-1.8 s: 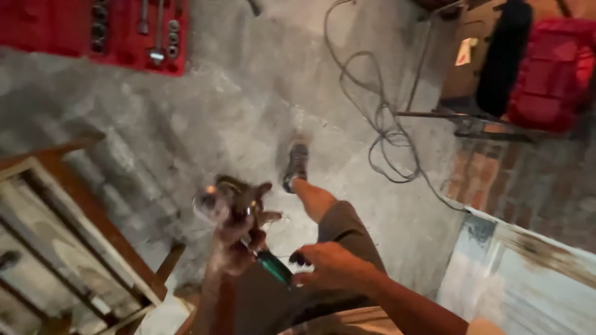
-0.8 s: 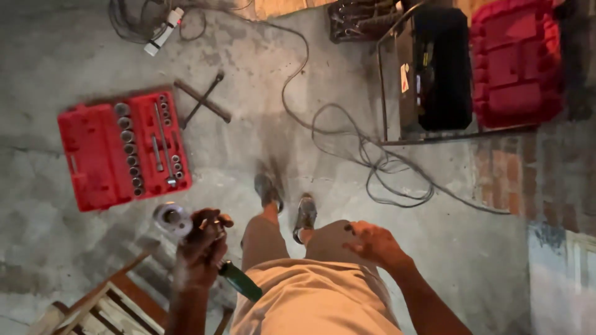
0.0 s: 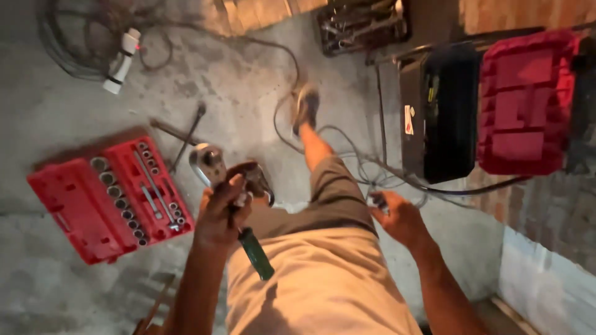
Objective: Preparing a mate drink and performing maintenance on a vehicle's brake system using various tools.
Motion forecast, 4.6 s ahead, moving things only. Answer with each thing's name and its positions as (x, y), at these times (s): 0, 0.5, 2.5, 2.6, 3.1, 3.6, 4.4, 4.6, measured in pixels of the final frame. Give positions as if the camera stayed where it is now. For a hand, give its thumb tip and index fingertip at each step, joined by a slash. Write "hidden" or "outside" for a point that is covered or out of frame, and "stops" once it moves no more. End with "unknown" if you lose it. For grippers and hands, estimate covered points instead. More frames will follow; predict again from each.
green-handled ratchet wrench: (233, 214) (272, 87) outside outside outside outside outside outside
left hand: (240, 175)/(239, 185) (269, 63)/(274, 65) outside outside outside outside outside outside
right hand: (369, 207)/(374, 197) (361, 78)/(360, 77) outside outside outside outside outside outside

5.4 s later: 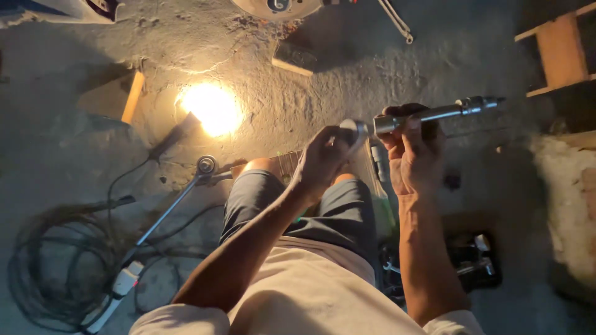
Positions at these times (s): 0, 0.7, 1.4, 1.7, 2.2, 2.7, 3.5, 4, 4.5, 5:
green-handled ratchet wrench: (321, 172) (272, 164) (275, 161) (281, 165) (275, 159) (269, 235) (261, 104) (244, 54) (267, 62) (219, 65)
steel extension bar with bit socket: (436, 114) (352, 129) (383, 145) (374, 150) (395, 148) (355, 237) (303, 65) (275, 39) (278, 34) (281, 38)
left hand: (344, 137)/(351, 132) (330, 194)/(326, 138) (331, 191)/(320, 182) (325, 193)/(319, 189) (332, 188)/(325, 183) (316, 264)/(308, 265) (249, 110)/(189, 69) (234, 12)/outside (277, 23)/outside (185, 34)/(152, 28)
right hand: (412, 111)/(405, 109) (360, 131)/(343, 140) (358, 159)/(363, 161) (348, 159)/(348, 169) (457, 120)/(394, 91) (393, 198)/(377, 215) (306, 71)/(292, 72) (279, 40)/(263, 45) (286, 47)/(270, 46) (276, 37)/(272, 46)

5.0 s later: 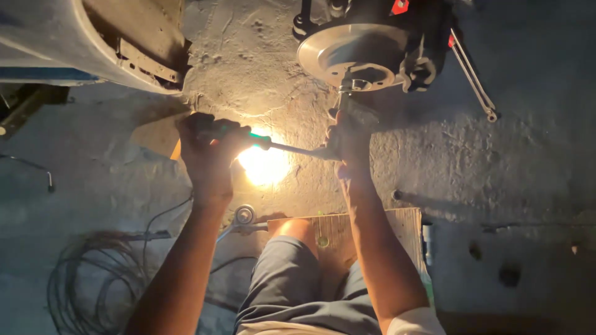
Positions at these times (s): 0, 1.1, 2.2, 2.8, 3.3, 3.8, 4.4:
green-handled ratchet wrench: (275, 145) (277, 154) (290, 157) (298, 159) (292, 159) (291, 150) (293, 153)
steel extension bar with bit socket: (343, 110) (332, 115) (330, 119) (324, 120) (320, 118) (327, 112) (331, 115)
left hand: (247, 130)/(214, 123) (278, 160)/(261, 161) (289, 158)/(279, 151) (296, 161)/(288, 150) (292, 162)/(280, 147) (324, 160)/(310, 147) (352, 153)/(333, 148)
right hand: (337, 109)/(332, 116) (325, 120)/(323, 117) (338, 165)/(340, 156) (392, 260)/(392, 251) (375, 263)/(376, 253) (385, 279)/(386, 269) (393, 286)/(394, 275)

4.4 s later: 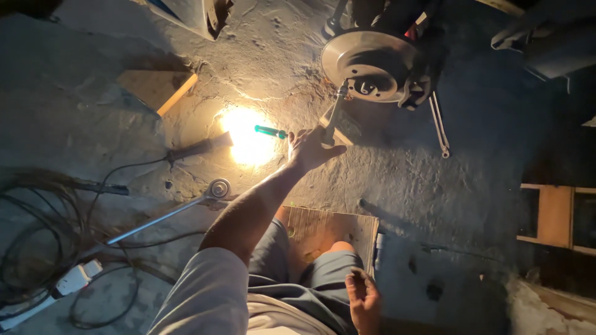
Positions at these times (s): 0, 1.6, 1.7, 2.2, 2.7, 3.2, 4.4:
green-handled ratchet wrench: (292, 137) (262, 147) (266, 145) (299, 175) (377, 179) (395, 181) (393, 182)
steel extension bar with bit socket: (335, 112) (291, 107) (297, 107) (308, 130) (342, 126) (358, 133) (361, 130)
steel brake disc: (369, 67) (369, 67) (369, 67) (352, 71) (395, 63) (395, 69) (378, 78)
left hand: (346, 148)/(328, 142) (285, 147)/(283, 139) (291, 152)/(290, 143) (309, 158)/(309, 155) (345, 141)/(342, 138) (381, 49)/(385, 38) (336, 55)/(311, 58)
right hand: (350, 280)/(352, 271) (287, 145)/(275, 143) (285, 141)/(275, 140) (311, 175)/(305, 179) (411, 186)/(406, 190) (431, 181)/(425, 185) (421, 183)/(416, 185)

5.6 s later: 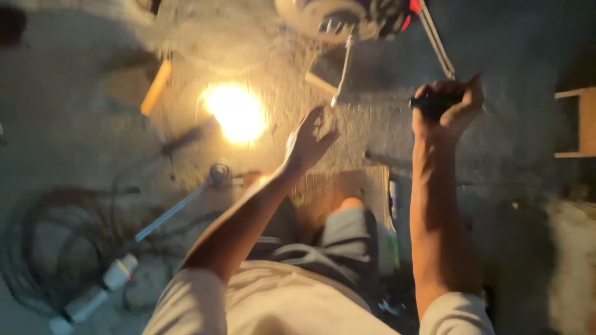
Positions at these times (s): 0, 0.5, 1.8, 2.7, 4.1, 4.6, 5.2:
green-handled ratchet wrench: (400, 102) (404, 112) (415, 105) (366, 78) (378, 109) (350, 121) (317, 123)
steel extension bar with bit socket: (344, 71) (352, 64) (357, 69) (343, 57) (322, 63) (309, 61) (306, 65)
left hand: (341, 135)/(322, 109) (361, 109)/(364, 95) (377, 111)/(377, 106) (357, 98)/(361, 89) (332, 108)/(335, 87) (309, 75)/(307, 75) (315, 80)/(308, 75)
right hand: (474, 82)/(458, 96) (478, 86)/(456, 106) (467, 63)/(455, 95) (351, 18)/(375, 40) (437, 84)/(419, 100) (400, 118)/(389, 123) (311, 138)/(315, 128)

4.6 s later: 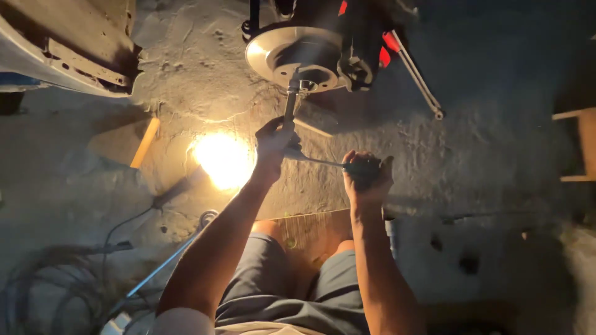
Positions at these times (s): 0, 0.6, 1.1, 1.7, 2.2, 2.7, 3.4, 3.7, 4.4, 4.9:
green-handled ratchet wrench: (337, 164) (306, 163) (309, 163) (292, 153) (294, 155) (304, 157) (304, 156) (305, 153) (301, 154) (298, 153)
steel extension bar with bit socket: (291, 107) (287, 111) (289, 115) (284, 111) (279, 108) (294, 107) (296, 104) (297, 100) (292, 106) (277, 105)
left hand: (291, 122)/(290, 119) (297, 126)/(290, 120) (295, 122)/(293, 121) (288, 115)/(284, 112) (281, 128)/(287, 120) (299, 120)/(303, 126) (299, 119)/(300, 130) (302, 114)/(298, 108) (302, 119)/(299, 113) (285, 123)/(284, 121)
right hand: (389, 158)/(377, 164) (302, 175)/(307, 164) (320, 172)/(329, 155) (382, 297)/(390, 303) (373, 244)/(374, 247) (334, 238)/(335, 236) (356, 248)/(356, 248) (354, 245)/(359, 249) (348, 248)/(347, 244) (343, 246)/(341, 247)

